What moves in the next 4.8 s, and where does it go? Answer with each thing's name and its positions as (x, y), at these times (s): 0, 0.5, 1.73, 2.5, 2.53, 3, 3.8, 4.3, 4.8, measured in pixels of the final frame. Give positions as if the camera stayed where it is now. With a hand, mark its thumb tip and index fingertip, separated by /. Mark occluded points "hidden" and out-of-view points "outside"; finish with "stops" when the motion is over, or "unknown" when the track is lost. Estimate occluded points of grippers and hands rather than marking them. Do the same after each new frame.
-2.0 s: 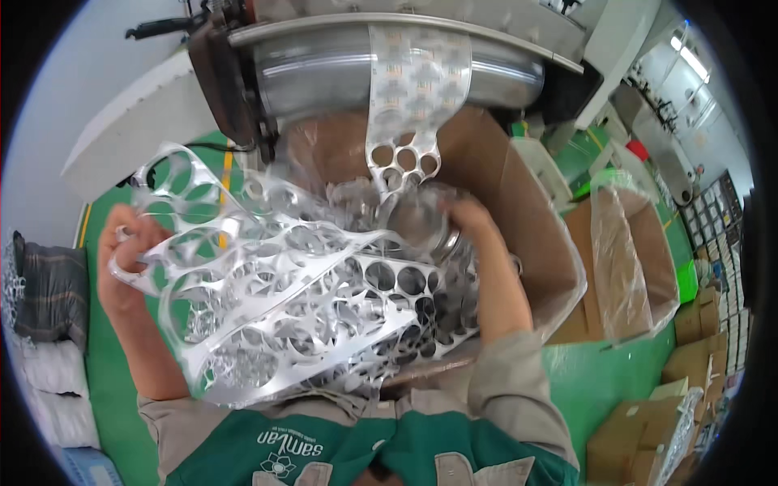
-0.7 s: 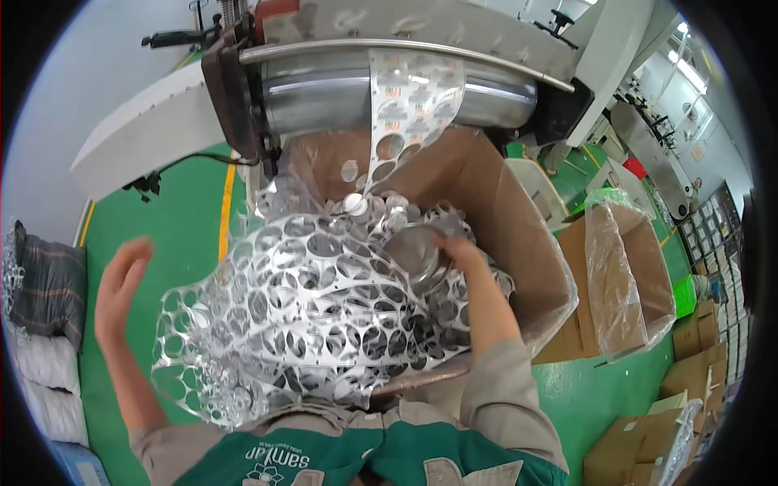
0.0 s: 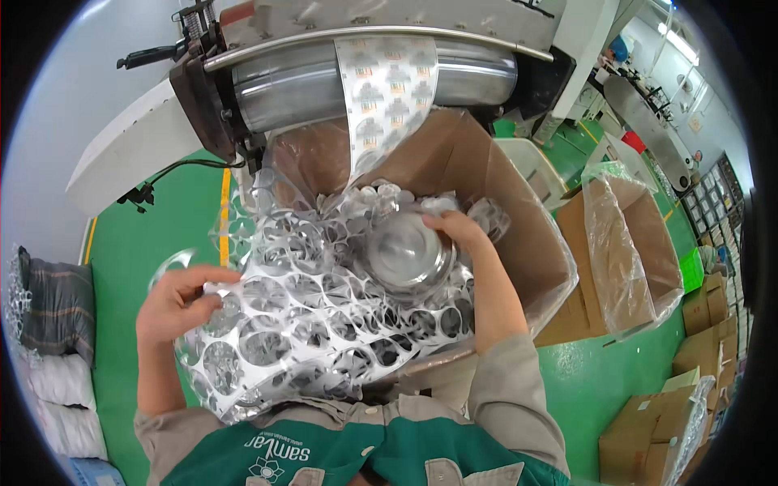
stainless steel bowl: (407, 252) (405, 216) (414, 262) (409, 241) (422, 239) (418, 150) (412, 171) (436, 273) (419, 192)
perforated silver foil web: (310, 322) (309, 303) (312, 320) (334, 310) (334, 310) (386, 297) (374, 301) (366, 293) (369, 292)
left hand: (219, 304)/(233, 280) (212, 308)/(220, 297) (226, 316)/(236, 307) (306, 213)/(297, 167) (336, 193)/(318, 150) (372, 217)/(374, 218) (368, 192)/(368, 195) (360, 166)/(351, 156) (374, 224)/(373, 214)
right hand: (428, 220)/(434, 214) (440, 210)/(444, 204) (419, 234)/(433, 231) (428, 226)/(441, 223) (423, 228)/(441, 220) (479, 175)/(459, 169) (475, 170)/(465, 166) (432, 250)/(446, 244) (454, 194)/(453, 199)

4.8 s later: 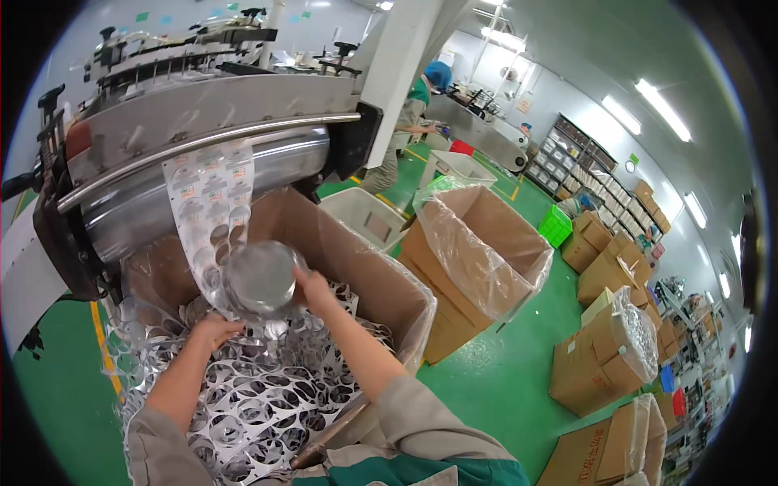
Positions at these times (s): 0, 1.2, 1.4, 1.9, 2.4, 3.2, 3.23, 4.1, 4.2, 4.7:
stainless steel bowl: (264, 281) (256, 262) (295, 317) (262, 279) (296, 253) (313, 328) (312, 322) (293, 327) (310, 338) (275, 322)
perforated silver foil web: (255, 389) (255, 397) (257, 401) (261, 405) (254, 396) (228, 413) (227, 411) (240, 402) (229, 409) (226, 417)
left hand: (235, 323)/(230, 314) (232, 337)/(226, 335) (237, 345)/(232, 341) (244, 357)/(236, 351) (208, 287)/(210, 296) (129, 309)/(127, 290) (126, 307)/(126, 287) (155, 290)/(153, 271) (150, 311)/(148, 292) (163, 445)/(172, 445)
right hand: (295, 272)/(296, 276) (302, 247)/(296, 247) (300, 298)/(313, 288) (300, 275)/(303, 274) (338, 241)/(329, 239) (307, 309)/(317, 289) (307, 307)/(317, 286) (300, 305)/(301, 294) (305, 322)/(310, 307) (283, 302)/(287, 288)

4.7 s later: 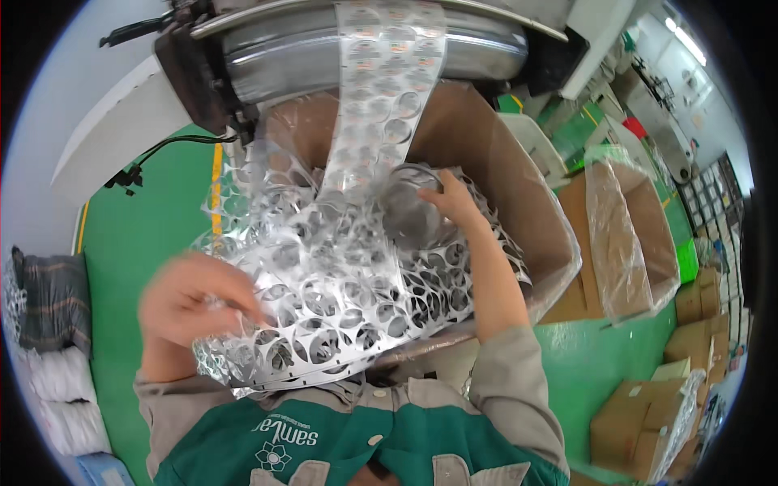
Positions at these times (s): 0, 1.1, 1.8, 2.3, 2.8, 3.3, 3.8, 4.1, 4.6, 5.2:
stainless steel bowl: (411, 209) (425, 201) (409, 208) (463, 121) (429, 202) (423, 205) (395, 142) (404, 210) (401, 209) (417, 217)
perforated silver foil web: (322, 292) (311, 296) (296, 300) (312, 280) (313, 286) (286, 281) (312, 301) (318, 293) (308, 295) (306, 284)
left hand: (230, 305)/(242, 307) (164, 298)/(173, 283) (136, 267)/(137, 255) (311, 307)/(336, 291) (249, 311)/(264, 298) (237, 294)/(227, 276) (283, 302)/(317, 286) (248, 315)/(276, 300) (264, 310)/(282, 291) (289, 292)/(290, 276)
right hand: (428, 191)/(436, 179) (445, 204)/(457, 183) (421, 205)/(431, 184) (511, 130)/(489, 116) (434, 197)/(449, 185) (428, 190)/(446, 186) (461, 139)/(431, 133) (424, 207)/(435, 187) (400, 198)/(415, 186) (426, 214)/(445, 197)

